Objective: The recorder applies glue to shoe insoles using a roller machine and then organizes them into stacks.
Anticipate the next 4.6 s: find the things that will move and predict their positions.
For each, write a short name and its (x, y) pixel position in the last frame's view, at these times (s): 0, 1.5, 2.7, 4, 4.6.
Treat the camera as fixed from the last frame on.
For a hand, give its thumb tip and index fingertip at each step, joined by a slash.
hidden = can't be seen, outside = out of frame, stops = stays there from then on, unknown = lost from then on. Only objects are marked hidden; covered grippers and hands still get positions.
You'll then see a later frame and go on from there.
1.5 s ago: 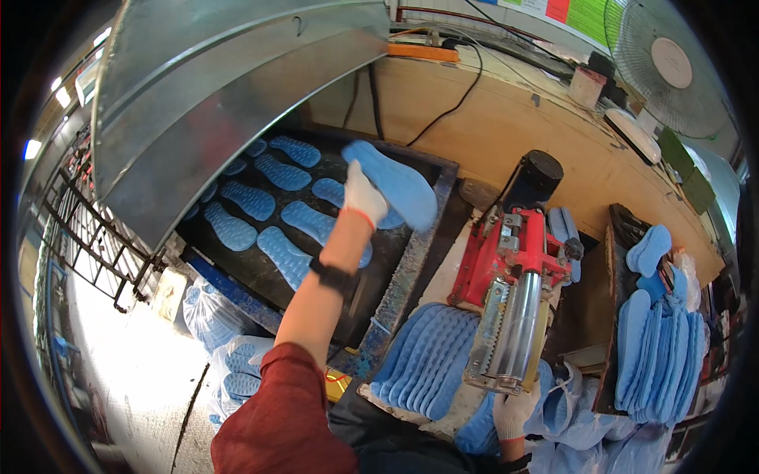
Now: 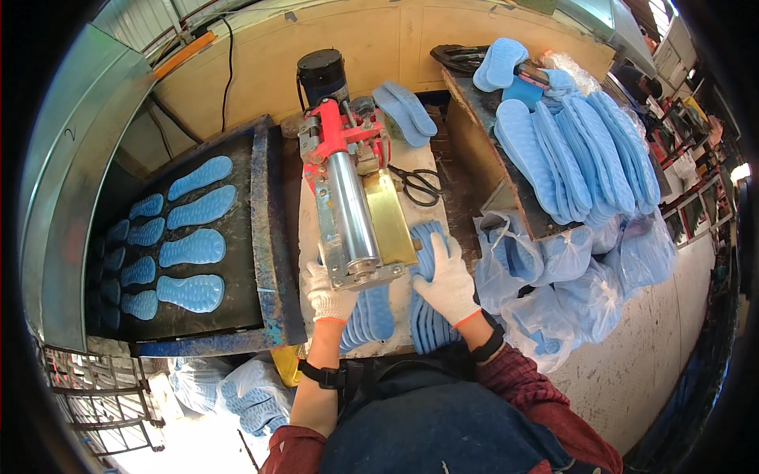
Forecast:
blue insole: hidden hidden (333, 232) (310, 233) (273, 262)
stack of blue insoles: (368, 314) (335, 287) (342, 306) stops
stack of blue insoles: (433, 290) (425, 272) (434, 277) stops
left hand: (356, 274)/(323, 247) (364, 263)/(344, 238) (321, 250)/(329, 215) (316, 245)/(317, 232) (255, 253)/(253, 234)
right hand: (418, 280)/(439, 234) (407, 258)/(409, 234) (405, 273)/(408, 270) stops

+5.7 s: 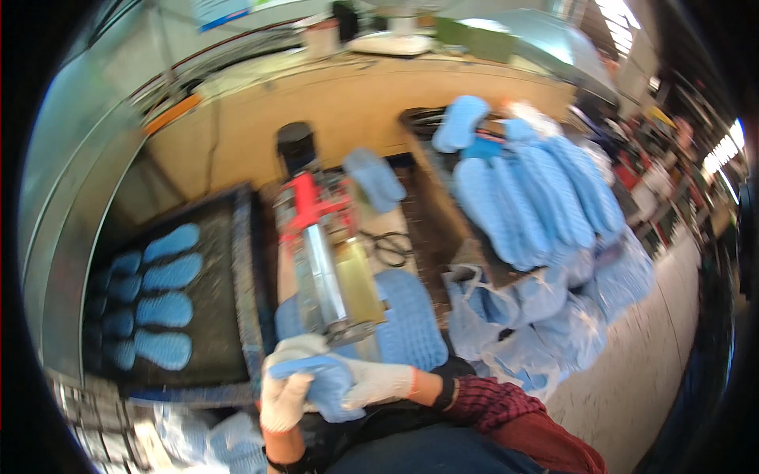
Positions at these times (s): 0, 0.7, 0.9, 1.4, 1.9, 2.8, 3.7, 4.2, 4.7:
blue insole: (325, 382) (356, 269) (354, 280) (320, 361) (224, 338) (194, 343) stops
blue insole: hidden hidden hidden hidden hidden (384, 255) (285, 359) (223, 296) (203, 300)
blue insole: hidden hidden hidden hidden hidden hidden hidden (403, 264) (299, 280)
left hand: (310, 374)/(310, 361) (269, 323)/(258, 265) (277, 281)/(268, 250) (268, 353)/(296, 342) (198, 344)/(208, 331) (260, 303)/(252, 257) (231, 349)/(253, 334) (184, 293)/(186, 295) (260, 272)/(269, 239)
right hand: (333, 403)/(287, 377) (383, 286)/(363, 241) (432, 268)/(423, 265) (342, 349)/(345, 333) (334, 347)/(342, 314) (401, 234)/(382, 231) (396, 317)/(396, 309) (410, 296)/(407, 285) (394, 276)/(389, 264)

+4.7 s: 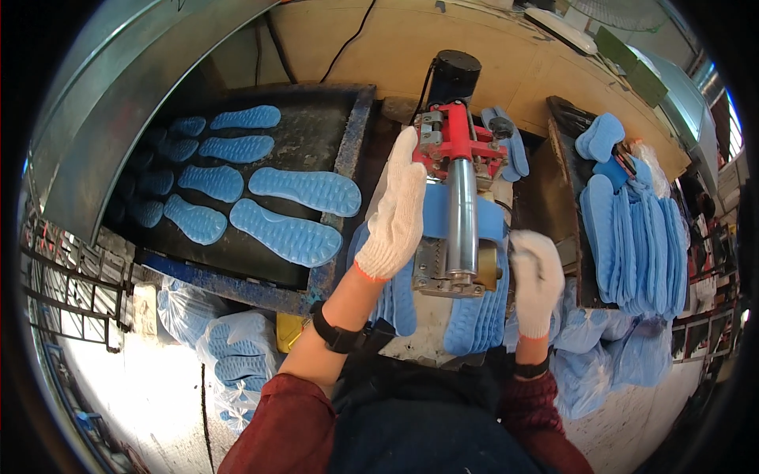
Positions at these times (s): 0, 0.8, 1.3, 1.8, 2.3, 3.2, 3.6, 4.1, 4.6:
blue insole: (445, 213) (351, 219) (337, 145) (316, 144) stops
blue insole: hidden hidden (511, 249) (514, 223) (428, 222) (335, 110) (318, 112) stops
left hand: (400, 185)/(415, 154) (308, 189)/(339, 177) (297, 126)/(315, 130) (387, 132)/(386, 109) (398, 223)/(400, 199) (307, 98)/(322, 107) (388, 162)/(385, 111) (420, 161)/(397, 134) (394, 267)/(368, 240)
right hand: (520, 253)/(521, 239) (424, 284)/(431, 263) (518, 280)/(510, 265) (543, 212)/(531, 207) (499, 278)/(499, 267) (505, 290)/(486, 280) (495, 283)/(487, 279) (469, 294)/(472, 279) (475, 288)/(512, 269)

